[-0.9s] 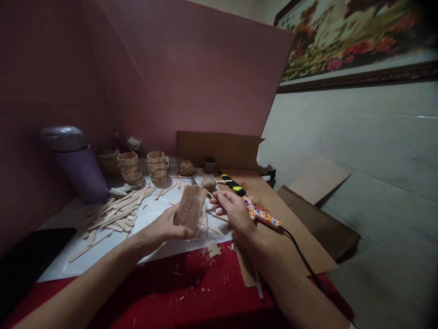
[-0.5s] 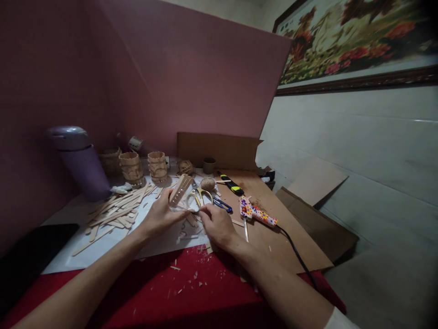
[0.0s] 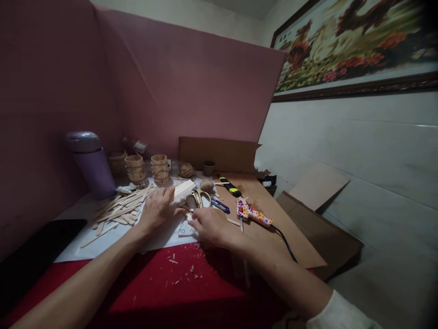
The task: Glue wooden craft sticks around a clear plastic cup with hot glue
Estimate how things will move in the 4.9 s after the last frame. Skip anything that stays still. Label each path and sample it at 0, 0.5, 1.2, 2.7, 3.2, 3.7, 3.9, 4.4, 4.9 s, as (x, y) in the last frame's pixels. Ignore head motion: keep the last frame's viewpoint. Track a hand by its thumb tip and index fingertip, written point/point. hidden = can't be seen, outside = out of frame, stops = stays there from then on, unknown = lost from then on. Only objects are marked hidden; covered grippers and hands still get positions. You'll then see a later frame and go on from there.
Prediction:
clear plastic cup covered in wooden craft sticks: (179, 194) (175, 196) (171, 193) (162, 187) (188, 193) (194, 201) (194, 199) (193, 199) (194, 204)
left hand: (182, 207)/(176, 191) (183, 201)/(174, 190) (178, 198)/(172, 188) (167, 186)/(165, 184) (177, 191)/(193, 192) (190, 200)/(199, 203) (197, 208)/(197, 205) (198, 210)/(192, 201) (201, 216)/(193, 196)
right hand: (190, 220)/(193, 223) (181, 229)/(184, 228) (185, 223)/(187, 226) (187, 221)/(185, 226) (195, 200)/(192, 199) (198, 198)/(194, 191) (199, 198)/(194, 194) (196, 203)/(195, 191) (188, 214)/(195, 193)

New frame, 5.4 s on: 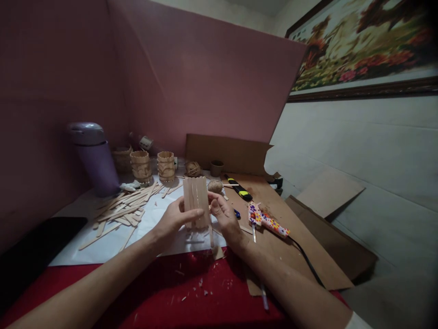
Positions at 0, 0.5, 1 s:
left hand: (205, 210)/(202, 198) (201, 204)/(206, 202) (199, 200)/(205, 202)

